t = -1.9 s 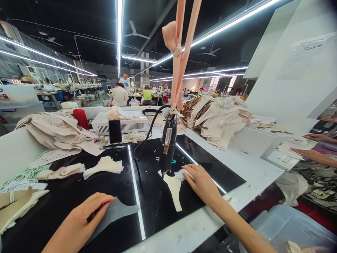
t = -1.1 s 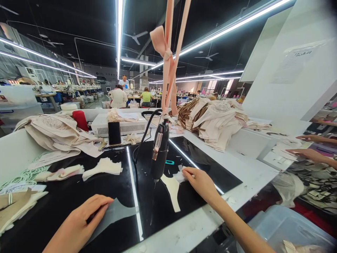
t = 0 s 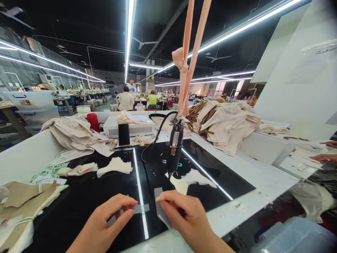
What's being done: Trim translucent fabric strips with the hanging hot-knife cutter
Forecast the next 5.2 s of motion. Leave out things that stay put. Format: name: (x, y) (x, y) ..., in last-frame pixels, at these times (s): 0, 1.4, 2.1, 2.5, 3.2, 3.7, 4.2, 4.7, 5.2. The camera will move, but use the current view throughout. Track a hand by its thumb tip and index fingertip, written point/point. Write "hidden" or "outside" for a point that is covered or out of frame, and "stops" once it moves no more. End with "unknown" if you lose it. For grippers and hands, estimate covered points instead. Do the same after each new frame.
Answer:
translucent fabric piece: (132, 210) (128, 217) (128, 215) (132, 217) (128, 222) (126, 225) (128, 209) (129, 212) (129, 212)
translucent fabric piece: (161, 206) (132, 216) (133, 211) (134, 221) (131, 221) (127, 226) (130, 208) (130, 212) (130, 212)
left hand: (131, 210)/(135, 207) (119, 203)/(110, 220) (117, 209)/(112, 213) (130, 235)/(130, 231) (133, 225)/(129, 228) (132, 218)/(131, 224) (122, 209)/(123, 204) (124, 213)/(120, 223) (122, 212)/(120, 221)
right hand: (161, 200)/(156, 203) (144, 213)/(154, 230) (147, 211)/(152, 222) unknown

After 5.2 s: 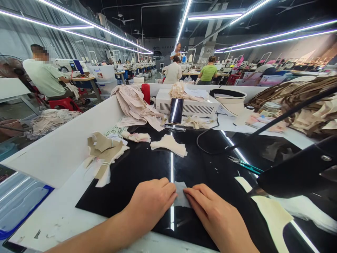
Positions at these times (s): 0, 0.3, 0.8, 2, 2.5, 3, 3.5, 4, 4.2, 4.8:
black hot-knife cutter: (303, 171) (303, 171) (303, 171) outside (329, 166) (260, 151) (258, 151) (249, 149) (246, 148) (273, 151)
translucent fabric piece: (180, 195) (180, 194) (183, 192) (193, 208) (193, 210) stops
translucent fabric piece: (181, 195) (180, 194) (183, 192) (194, 209) stops
left hand: (172, 190)/(170, 197) (170, 188)/(169, 195) (186, 204)/(186, 199) (196, 225)/(192, 207) (196, 225)/(190, 209) (198, 229)/(191, 208) (198, 229)/(191, 208) (199, 230)/(190, 209) (199, 228)/(190, 208) (199, 232)/(194, 209)
right hand: (192, 195)/(184, 192) (193, 193)/(184, 193) (192, 194)/(184, 193) (306, 172)/(333, 142) (257, 169)/(271, 150) (217, 160)/(231, 146) (216, 156)/(228, 147) (210, 156)/(223, 143) (209, 154)/(221, 144) (226, 158)/(237, 142)

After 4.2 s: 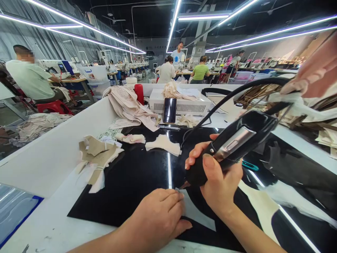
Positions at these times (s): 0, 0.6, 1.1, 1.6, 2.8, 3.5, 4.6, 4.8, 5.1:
black hot-knife cutter: (233, 145) (255, 146) (327, 181) outside (211, 157) (209, 162) (253, 162) (254, 159) (248, 153)
translucent fabric piece: (190, 209) (191, 209) (191, 209) (191, 210) (167, 209) (167, 209) (183, 213) (184, 212) (187, 207)
translucent fabric piece: (191, 209) (192, 209) (191, 209) (192, 210) (167, 209) (167, 209) (183, 213) (184, 212) (187, 207)
left hand: (195, 226)/(186, 207) (195, 230)/(190, 207) (192, 227)/(189, 208) (193, 227)/(190, 208) (146, 193)/(154, 194) (147, 192)/(155, 193) (170, 225)/(182, 201) (174, 232)/(186, 200) (178, 228)/(189, 193)
right hand: (200, 153)/(211, 142) (216, 156)/(226, 140) (270, 191)/(272, 165) (282, 200)/(278, 171) (175, 174)/(186, 152) (170, 179)/(180, 157) (217, 175)/(221, 153) (217, 174)/(221, 152) (210, 165)/(218, 146)

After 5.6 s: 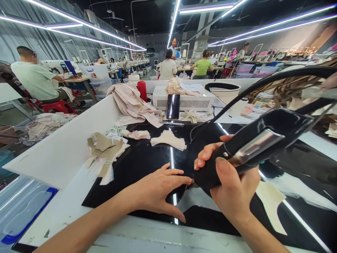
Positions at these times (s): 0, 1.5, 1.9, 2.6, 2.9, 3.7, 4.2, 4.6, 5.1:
black hot-knife cutter: (254, 144) (268, 158) (278, 152) (264, 149) (262, 150) (281, 167) (288, 180) (258, 172) (281, 143)
translucent fabric piece: (192, 198) (189, 189) (183, 190) (185, 196) (184, 196) (185, 197) (185, 197) (190, 188) (189, 188)
translucent fabric piece: (192, 198) (189, 189) (183, 190) (185, 196) (184, 196) (185, 197) (185, 197) (190, 188) (189, 188)
left hand: (188, 226)/(195, 185) (182, 211)/(179, 202) (165, 173)/(169, 177) (194, 226)/(191, 186) (193, 226)/(191, 187) (192, 229)/(192, 187) (193, 231)/(192, 189) (189, 205)/(188, 187) (183, 189)/(187, 192)
right hand: (214, 156)/(221, 140) (231, 168)/(230, 149) (237, 158)/(241, 144) (222, 159)/(229, 145) (222, 160)/(229, 145) (234, 177)/(234, 155) (240, 189)/(236, 164) (239, 170)/(242, 152) (237, 146)/(249, 136)

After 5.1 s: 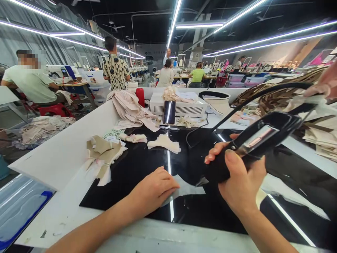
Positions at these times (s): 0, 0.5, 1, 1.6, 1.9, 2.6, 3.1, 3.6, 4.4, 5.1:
black hot-knife cutter: (253, 144) (230, 150) (233, 151) (236, 155) (237, 155) (266, 145) (260, 147) (266, 149) (272, 148) (263, 144)
translucent fabric piece: (183, 188) (179, 188) (180, 190) (181, 189) (180, 190) (185, 193) (187, 192) (188, 191) (191, 190) (182, 191)
translucent fabric piece: (183, 188) (179, 189) (180, 190) (180, 189) (180, 190) (185, 193) (186, 193) (187, 192) (190, 191) (182, 191)
left hand: (177, 189)/(181, 192) (177, 201)/(183, 194) (177, 200)/(183, 193) (177, 212)/(185, 198) (177, 219)/(185, 198) (186, 219)/(189, 195) (187, 216)/(192, 194) (186, 214)/(191, 194) (185, 213)/(192, 195) (175, 187)/(178, 184)
right hand: (220, 148)/(230, 139) (201, 159)/(209, 146) (203, 159)/(212, 146) (206, 162)/(213, 149) (208, 166)/(213, 150) (229, 152)/(237, 142) (224, 156)/(233, 144) (228, 155)/(236, 144) (233, 151)/(243, 144) (236, 154)/(248, 142)

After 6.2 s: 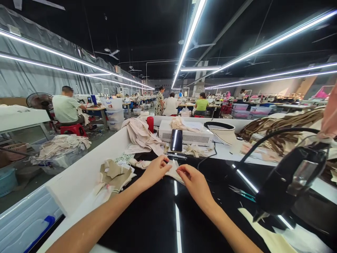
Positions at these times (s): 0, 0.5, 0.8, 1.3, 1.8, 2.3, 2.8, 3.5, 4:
left hand: (172, 167)/(170, 164) (172, 168)/(169, 167) (169, 167)/(168, 168) (156, 209)/(160, 213) outside/(146, 247) (130, 251)/(142, 239) (124, 248)/(136, 234) outside/(141, 246) outside
right hand: (178, 170)/(177, 174) (176, 171)/(177, 173) (175, 169)/(173, 168) (181, 244)/(179, 252) outside outside (183, 249)/outside outside outside

